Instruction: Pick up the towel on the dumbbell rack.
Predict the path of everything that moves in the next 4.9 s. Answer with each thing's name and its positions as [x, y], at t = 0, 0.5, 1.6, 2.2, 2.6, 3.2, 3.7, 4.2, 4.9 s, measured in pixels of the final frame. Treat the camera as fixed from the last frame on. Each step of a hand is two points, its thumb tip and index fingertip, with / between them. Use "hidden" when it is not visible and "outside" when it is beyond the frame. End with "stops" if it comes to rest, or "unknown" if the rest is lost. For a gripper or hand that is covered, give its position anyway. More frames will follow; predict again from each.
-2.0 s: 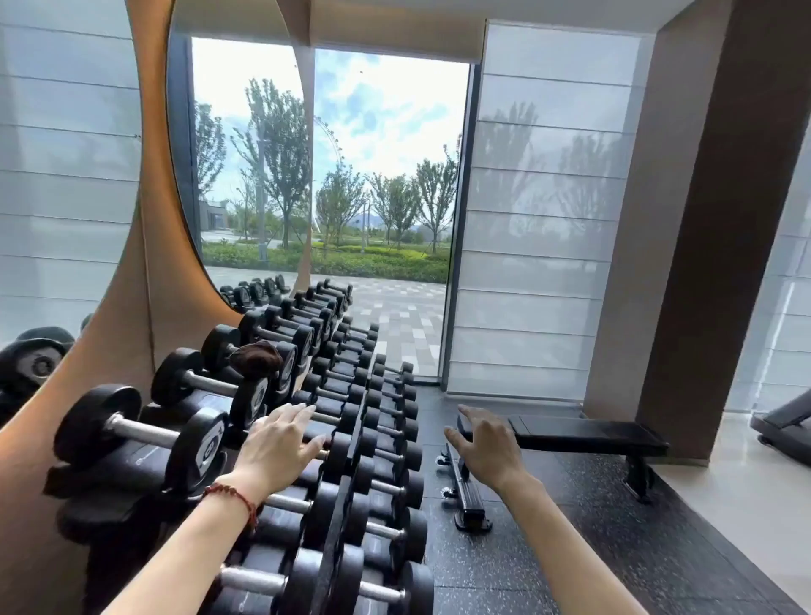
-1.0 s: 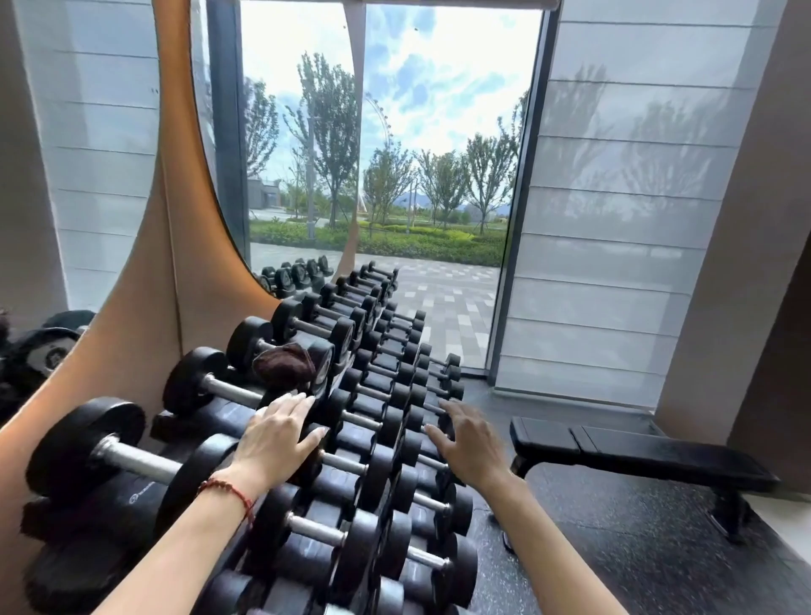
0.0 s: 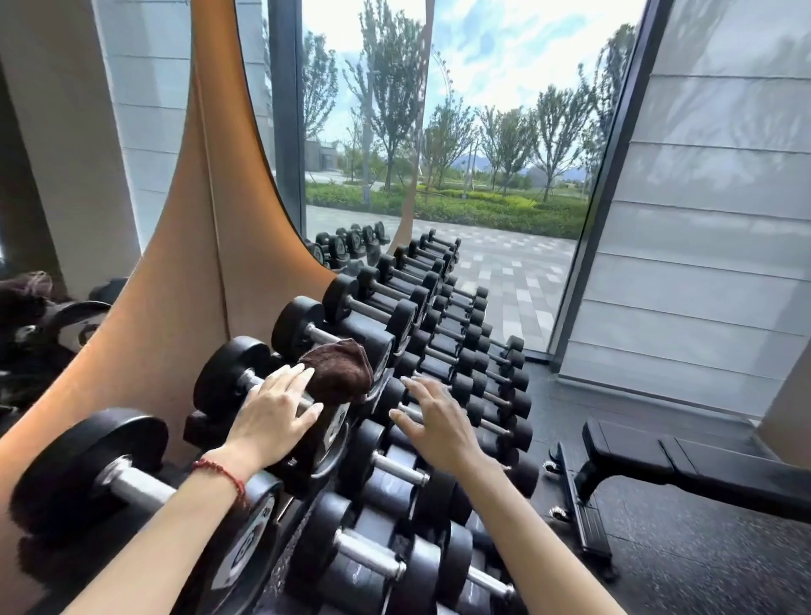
brown towel: [337, 370] [337, 370] [323, 382] [315, 383] [319, 382] [404, 449] outside outside outside
left hand: [321, 399]/[311, 360] [293, 382]/[285, 350] [294, 378]/[287, 350] [277, 389]/[270, 359] [285, 390]/[279, 361] [344, 426]/[340, 388] outside/[460, 560] outside outside
right hand: [391, 405]/[404, 370] [318, 393]/[331, 352] [322, 393]/[326, 357] [305, 392]/[322, 360] [313, 391]/[328, 360] [395, 461]/[416, 420] outside outside outside

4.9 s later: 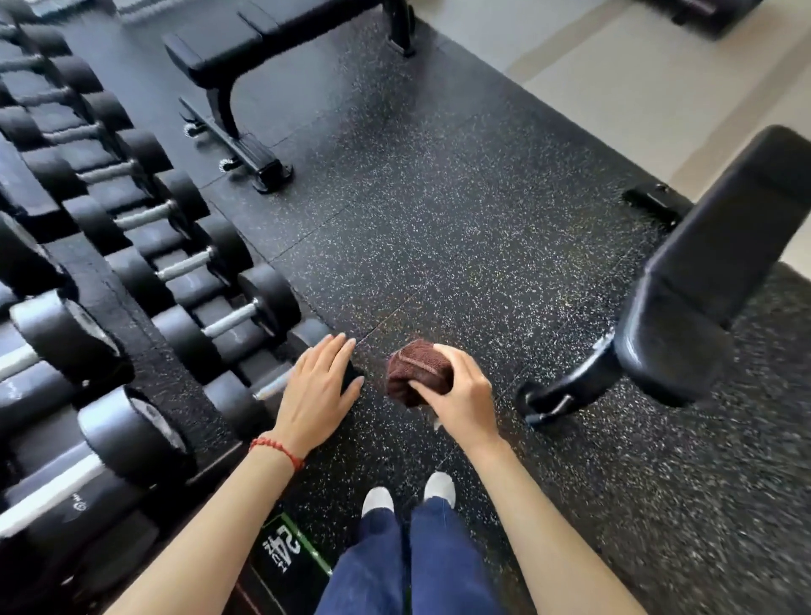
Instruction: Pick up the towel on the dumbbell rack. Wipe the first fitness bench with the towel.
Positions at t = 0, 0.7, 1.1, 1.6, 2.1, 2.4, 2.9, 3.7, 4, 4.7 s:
brown towel: [418, 373] [631, 428] [708, 419] [703, 361] [690, 337] [689, 341] [671, 332] [642, 299] [662, 322] [664, 290]
left hand: [357, 383]/[347, 344] [572, 409]/[567, 369] [651, 402]/[643, 364] [648, 339]/[637, 312] [650, 335]/[636, 311] [652, 354]/[631, 334] [646, 351]/[620, 339] [646, 353]/[620, 339] [645, 353]/[621, 338] [648, 345]/[628, 330]
right hand: [413, 387]/[434, 348] [622, 438]/[651, 412] [698, 429]/[728, 406] [696, 368]/[719, 348] [686, 345]/[700, 323] [688, 346]/[694, 324] [661, 338]/[670, 320] [632, 297]/[642, 286] [655, 322]/[662, 314] [663, 284]/[673, 278]

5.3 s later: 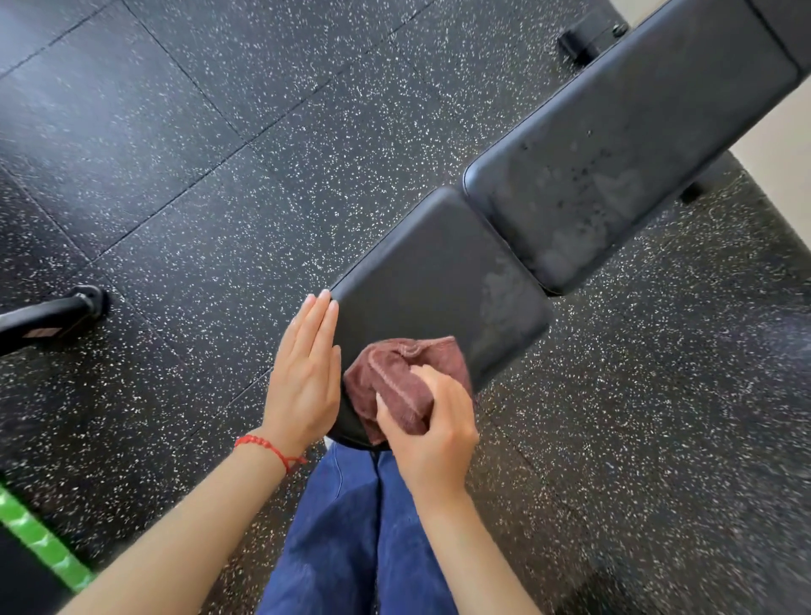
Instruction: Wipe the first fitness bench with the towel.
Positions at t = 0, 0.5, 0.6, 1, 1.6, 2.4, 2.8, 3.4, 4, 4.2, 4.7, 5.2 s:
brown towel: [403, 384] [446, 333] [469, 305] [489, 272] [497, 301] [528, 206] [572, 230] [522, 184] [563, 216] [574, 222] [544, 184] [596, 225]
left hand: [333, 341]/[328, 303] [340, 349]/[332, 311] [347, 351]/[333, 312] [425, 364]/[400, 326] [425, 355]/[398, 317] [452, 320]/[431, 288] [518, 269]/[488, 247] [508, 267]/[482, 244] stops
right hand: [387, 388]/[413, 367] [436, 327]/[461, 318] [460, 298]/[483, 292] [480, 267]/[503, 257] [487, 309]/[503, 278] [526, 213]/[537, 180] [566, 252]/[570, 216] [507, 192]/[512, 170] [556, 231]/[557, 209] [563, 236]/[566, 216] [528, 173]/[542, 172] [587, 230]/[592, 221]

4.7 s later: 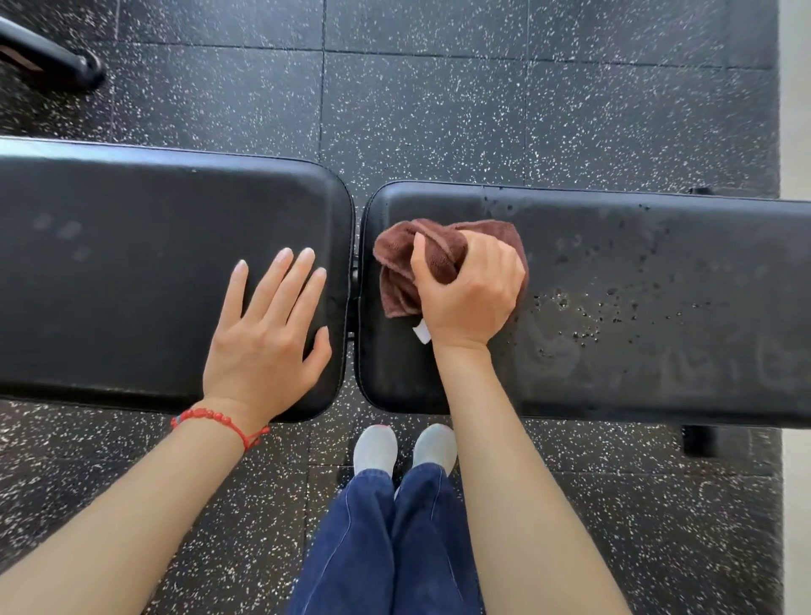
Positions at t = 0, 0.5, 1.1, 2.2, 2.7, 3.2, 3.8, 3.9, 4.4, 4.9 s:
brown towel: [444, 264] [467, 362] [482, 237] [537, 270] [553, 322] [594, 261] [625, 362] [631, 372] [676, 232] [702, 362]
left hand: [317, 316]/[310, 264] [319, 317]/[311, 265] [317, 315]/[310, 263] [436, 341]/[423, 294] [443, 308]/[428, 258] [444, 305]/[428, 257] [497, 313]/[483, 262] [532, 318]/[521, 268] [544, 324]/[535, 278] [546, 321]/[536, 275]
right hand: [428, 232]/[458, 250] [447, 358]/[472, 356] [474, 206]/[494, 205] [524, 253]/[561, 244] [538, 326]/[575, 310] [585, 248]/[621, 239] [609, 363]/[639, 350] [610, 375]/[645, 358] [674, 215]/[701, 210] [687, 361]/[714, 350]

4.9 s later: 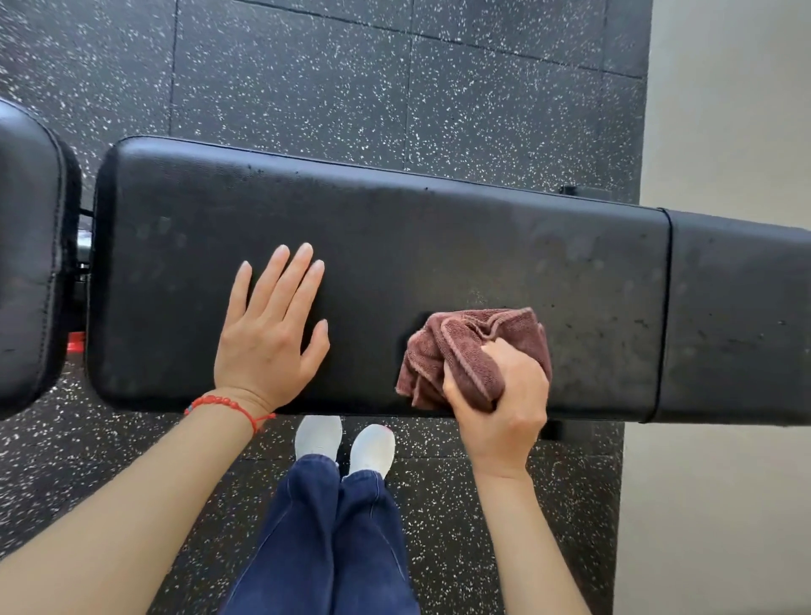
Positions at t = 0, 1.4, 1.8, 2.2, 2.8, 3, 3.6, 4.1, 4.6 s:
brown towel: [471, 356] [551, 358] [593, 247] [605, 314] [631, 314] [656, 251] [681, 332] [708, 314] [738, 270]
left hand: [318, 310]/[314, 258] [449, 306]/[435, 257] [490, 313]/[479, 267] [490, 313]/[481, 265] [518, 312]/[508, 270] [593, 329]/[581, 287] [590, 328]/[580, 284] [628, 326]/[622, 285] [648, 320]/[636, 275]
right hand: [456, 355]/[486, 344] [534, 356]/[557, 344] [590, 234]/[614, 226] [596, 314]/[615, 304] [629, 300]/[645, 294] [654, 235]/[677, 226] [670, 331]/[680, 321] [709, 299]/[723, 299] [736, 262]/[746, 258]

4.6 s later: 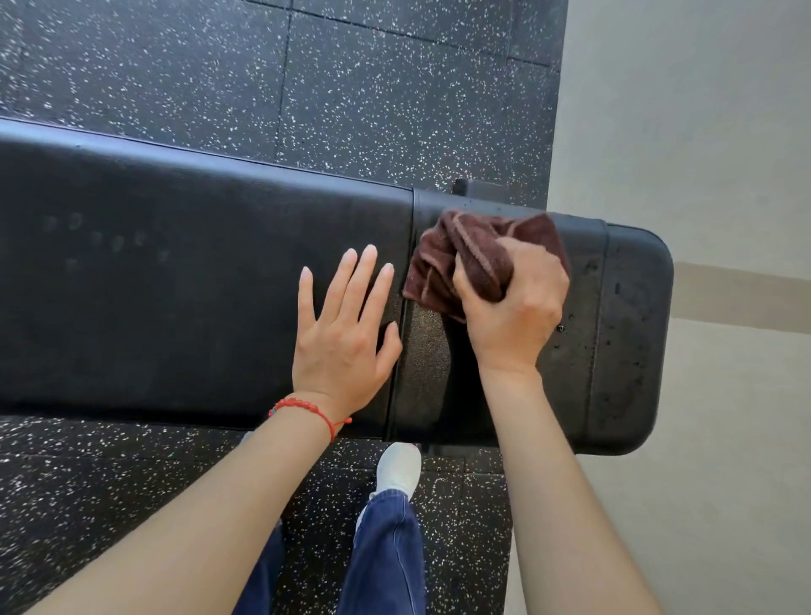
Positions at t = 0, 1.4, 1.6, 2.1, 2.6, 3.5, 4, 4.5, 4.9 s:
brown towel: [479, 261] [583, 371] [587, 394] [630, 260] [622, 378] [523, 493] [513, 453] [507, 459] [492, 462]
left hand: [387, 318]/[380, 264] [453, 332]/[447, 282] [452, 331]/[446, 281] [485, 350]/[482, 299] [489, 355]/[486, 306] [374, 447]/[380, 400] [383, 423]/[381, 374] stops
right hand: [468, 250]/[495, 247] [576, 362]/[588, 364] [578, 386]/[589, 386] [632, 242]/[661, 240] [620, 371]/[640, 372] [530, 492]/[561, 485] [508, 450]/[538, 434] [510, 462]/[535, 442] [487, 459]/[511, 448]

